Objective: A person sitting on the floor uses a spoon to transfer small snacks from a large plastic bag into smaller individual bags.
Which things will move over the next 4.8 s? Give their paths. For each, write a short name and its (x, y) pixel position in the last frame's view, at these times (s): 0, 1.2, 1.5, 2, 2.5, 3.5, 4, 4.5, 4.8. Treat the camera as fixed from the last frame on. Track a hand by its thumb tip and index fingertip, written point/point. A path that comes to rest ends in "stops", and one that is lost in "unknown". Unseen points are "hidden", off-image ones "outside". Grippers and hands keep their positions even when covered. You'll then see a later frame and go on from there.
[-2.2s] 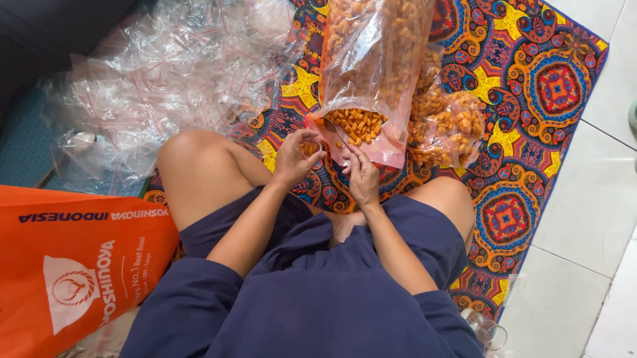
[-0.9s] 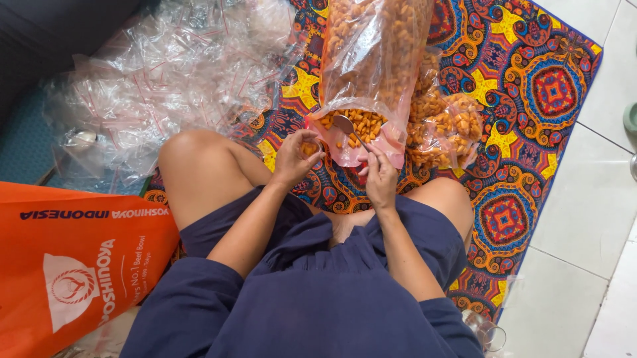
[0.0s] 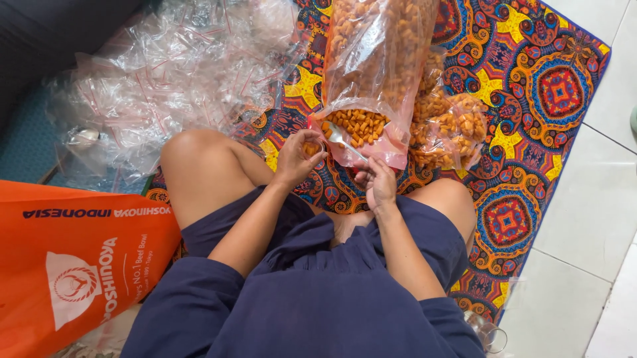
metal spoon: (348, 146) (353, 144) (343, 133) (344, 137) (349, 150) (331, 167) (348, 142) (341, 179) (341, 179)
small clear zip bag: (312, 149) (314, 149) (314, 148) (313, 148) (315, 147) (316, 153) (316, 152) (342, 157) (364, 148)
left hand: (326, 155)/(318, 136) (328, 157)/(319, 136) (328, 157)/(319, 136) (328, 159)/(319, 136) (330, 158)/(318, 135) (332, 163)/(327, 138) (328, 157)/(324, 132) (338, 155)/(348, 126) (374, 159)/(372, 125)
right hand: (371, 157)/(365, 151) (369, 151)/(363, 145) (356, 142)/(353, 136) (365, 148)/(361, 142) (380, 168)/(372, 158) (347, 188)/(337, 177) (375, 170)/(365, 159) (354, 157)/(354, 138) (359, 162)/(366, 160)

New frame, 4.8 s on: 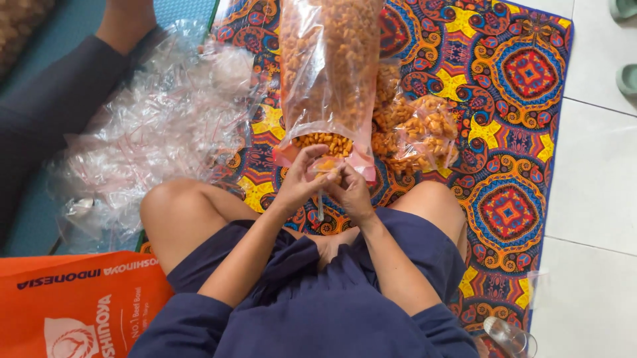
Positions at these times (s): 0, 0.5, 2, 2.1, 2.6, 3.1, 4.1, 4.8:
small clear zip bag: (324, 169) (336, 172) (335, 168) (333, 172) (336, 175) (332, 178) stops
left hand: (335, 178)/(328, 146) (331, 163)/(332, 157) (327, 163)/(328, 160) (327, 163)/(327, 161) (331, 169)/(331, 166) (326, 169)/(325, 165) (321, 168)/(321, 166) (326, 173)/(324, 170)
right hand: (324, 183)/(331, 180) (325, 182)/(330, 165) (330, 180)/(333, 157) (338, 170)/(336, 161) (334, 175)/(340, 171) (316, 193)/(319, 164) (337, 168)/(338, 165) (341, 165)/(339, 166)

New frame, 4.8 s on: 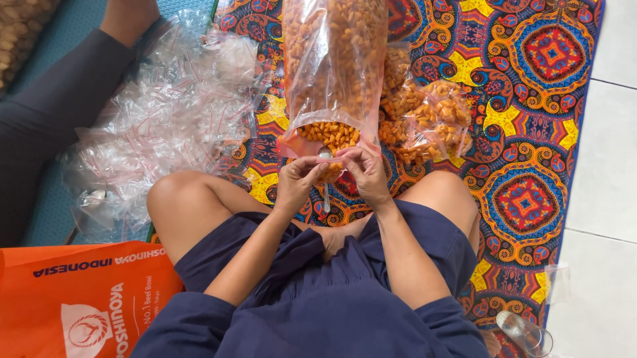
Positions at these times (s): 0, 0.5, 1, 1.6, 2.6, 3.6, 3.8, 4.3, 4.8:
small clear zip bag: (330, 170) (332, 171) (333, 171) (335, 171) (455, 118) (438, 113) stops
small clear zip bag: hidden hidden hidden hidden hidden (247, 142) (277, 165) (316, 187) (315, 188)
left hand: (328, 165)/(326, 161) (335, 165)/(332, 162) (335, 168)/(332, 165) (335, 168)/(335, 166) (232, 140)/(232, 129) (246, 146)/(240, 143) (282, 157)/(271, 151) (319, 187)/(313, 173) (318, 191)/(316, 185)
right hand: (343, 156)/(341, 157) (338, 162)/(339, 162) (334, 166)/(337, 166) (337, 172)/(339, 170) (478, 121)/(483, 123) (438, 162)/(445, 156) (325, 192)/(325, 178) (327, 180)/(322, 174) (315, 189)/(317, 181)

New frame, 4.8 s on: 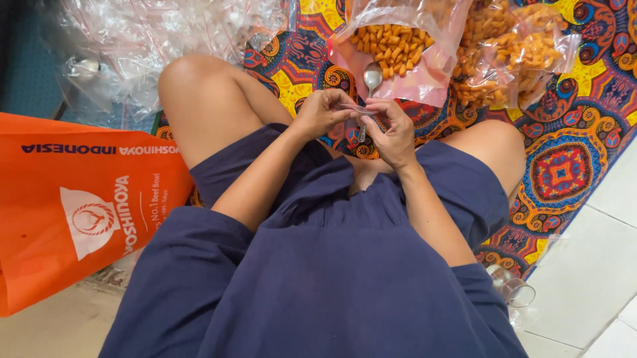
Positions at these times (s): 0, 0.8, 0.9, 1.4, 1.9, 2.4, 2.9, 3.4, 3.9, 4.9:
metal spoon: (370, 92) (370, 92) (370, 92) (370, 92) (370, 92) (370, 92) (370, 92) (368, 89) (383, 66) (394, 78)
small clear zip bag: (358, 115) (355, 125) (356, 126) (355, 118) (352, 121) (349, 114) (342, 98) (340, 96) (338, 93) (337, 87)
left hand: (358, 119)/(357, 111) (355, 131)/(352, 121) (355, 128)/(351, 118) (360, 142)/(367, 95) (361, 139)/(370, 116) (361, 129)/(364, 108) (361, 113)/(357, 87) (360, 114)/(355, 82) (355, 107)/(348, 85) (359, 98)/(347, 70)
right hand: (361, 117)/(366, 107) (357, 126)/(359, 126) (360, 126)/(360, 125) (366, 135)/(366, 133) (352, 138)/(347, 122) (301, 206)/(306, 200) (394, 113)/(387, 107) (371, 109)/(364, 106) (397, 73)/(397, 62) (429, 85)/(421, 81)

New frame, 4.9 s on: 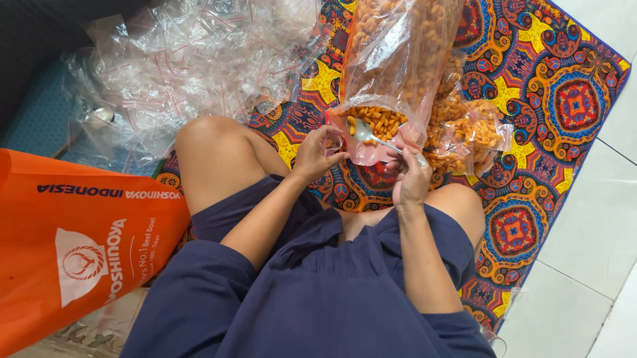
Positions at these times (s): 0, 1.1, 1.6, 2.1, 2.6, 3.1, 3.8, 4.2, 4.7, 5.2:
metal spoon: (381, 142) (374, 133) (362, 137) (371, 144) (345, 160) (391, 151) (365, 144) (366, 137) (374, 150) (384, 137)
right hand: (407, 150)/(400, 146) (382, 144)/(381, 136) (376, 145)/(372, 140) (403, 153)/(396, 149) (356, 164)/(350, 159) (398, 158)/(396, 152) (376, 152)/(375, 148) (388, 146)/(382, 142) (398, 150)/(392, 147) (403, 148)/(396, 142)

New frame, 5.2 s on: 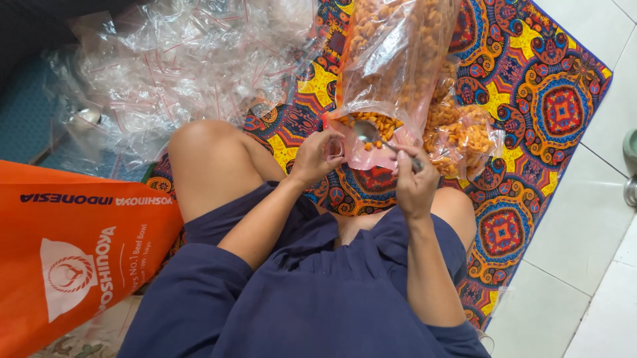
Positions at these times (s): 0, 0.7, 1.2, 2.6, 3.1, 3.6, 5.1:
metal spoon: (383, 142) (360, 136) (357, 137) (341, 166) (366, 126) (373, 132) (368, 139)
right hand: (401, 153)/(394, 147) (376, 143)/(374, 138) (374, 143)/(370, 140) (353, 175)/(346, 170) (370, 132)/(369, 117) (370, 151)/(372, 135) (370, 156)/(368, 142)

